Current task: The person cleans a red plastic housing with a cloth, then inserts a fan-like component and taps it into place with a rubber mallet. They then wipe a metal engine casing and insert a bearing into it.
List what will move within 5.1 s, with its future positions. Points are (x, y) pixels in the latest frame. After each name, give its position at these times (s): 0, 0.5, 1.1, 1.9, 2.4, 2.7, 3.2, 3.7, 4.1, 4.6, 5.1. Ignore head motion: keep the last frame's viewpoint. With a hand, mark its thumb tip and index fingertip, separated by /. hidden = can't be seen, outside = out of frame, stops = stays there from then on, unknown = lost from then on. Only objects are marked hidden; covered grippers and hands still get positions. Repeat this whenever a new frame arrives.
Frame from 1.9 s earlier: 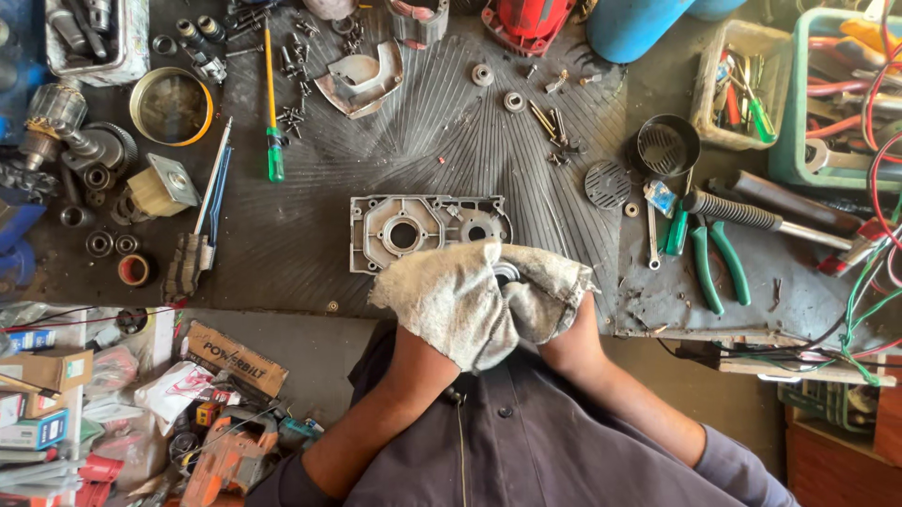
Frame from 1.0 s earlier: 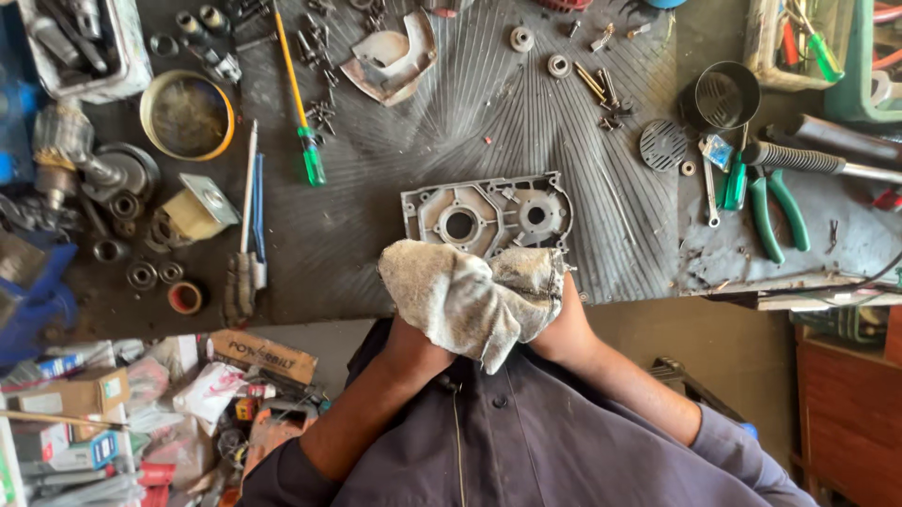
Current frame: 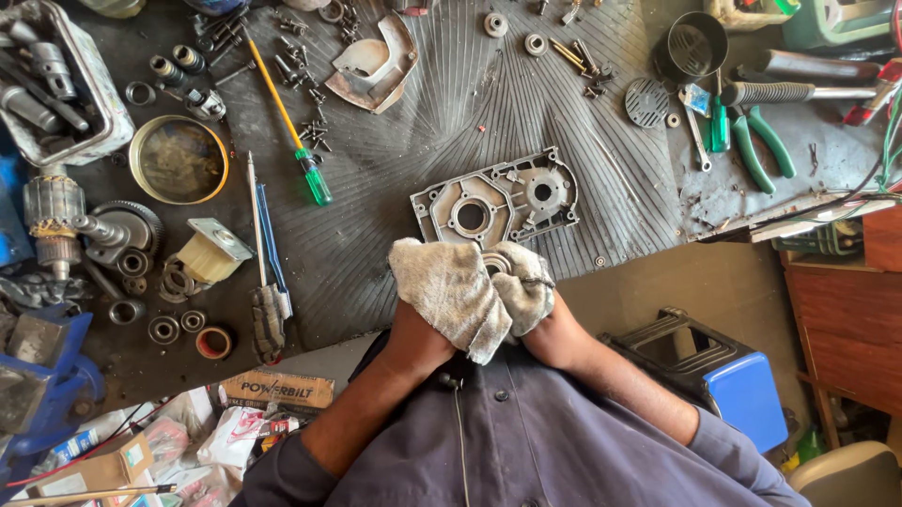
dirty white cloth: (468, 293) (472, 285) (476, 272) (468, 276) (468, 277) (429, 276) (400, 259) (336, 249) (322, 259) stops
steel ball bearing: (495, 265) (493, 248) (507, 252) (488, 270) (478, 279) (464, 276) (501, 256) (466, 216) stops
left hand: (488, 299)/(485, 268) (487, 299)/(488, 266) (484, 280)/(487, 250) (467, 276)/(468, 256) (460, 290)/(464, 259) (442, 275)/(439, 250) (392, 264)/(390, 249) (364, 242)/(361, 221) (465, 243)/(465, 214) stops
right hand: (501, 289)/(485, 275) (503, 282)/(489, 264) (527, 257)/(491, 256) (497, 280)/(480, 265) (516, 285)/(497, 265) (533, 269)/(528, 244) (511, 253)/(504, 243) (482, 231)/(474, 221) (482, 239)/(479, 226) (482, 239)/(476, 219) (485, 234)/(488, 206)

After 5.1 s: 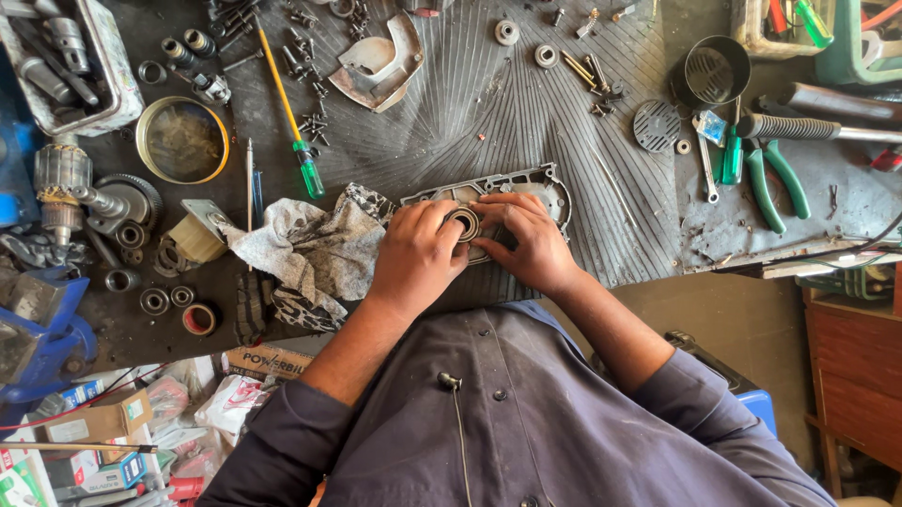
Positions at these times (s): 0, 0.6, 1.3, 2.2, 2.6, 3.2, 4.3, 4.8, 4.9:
round metal retainer plate: (173, 253) (173, 253) (173, 253) (173, 253) (173, 253) (165, 243) hidden (473, 217) (473, 218)
cream plastic container with metal base: (200, 234) (200, 234) (200, 234) (200, 234) (200, 234) (230, 211) (251, 207) stops
long silver rod: (249, 200) (249, 200) (249, 200) (249, 200) (249, 200) (271, 188) (283, 189) stops
left hand: (460, 247)/(457, 228) (461, 246)/(461, 226) (447, 245)/(445, 228) (450, 263)/(449, 245) (367, 263)/(370, 238) (221, 259)/(202, 225) (441, 235)/(439, 230) (460, 250)/(445, 226) (460, 248)/(446, 229)
right hand: (478, 244)/(483, 218) (478, 244)/(480, 216) (471, 252)/(469, 226) (471, 253)/(470, 232) (474, 235)/(474, 228) (418, 247)/(407, 237) (505, 239)/(505, 223) (499, 243)/(500, 216) (497, 241)/(501, 219)

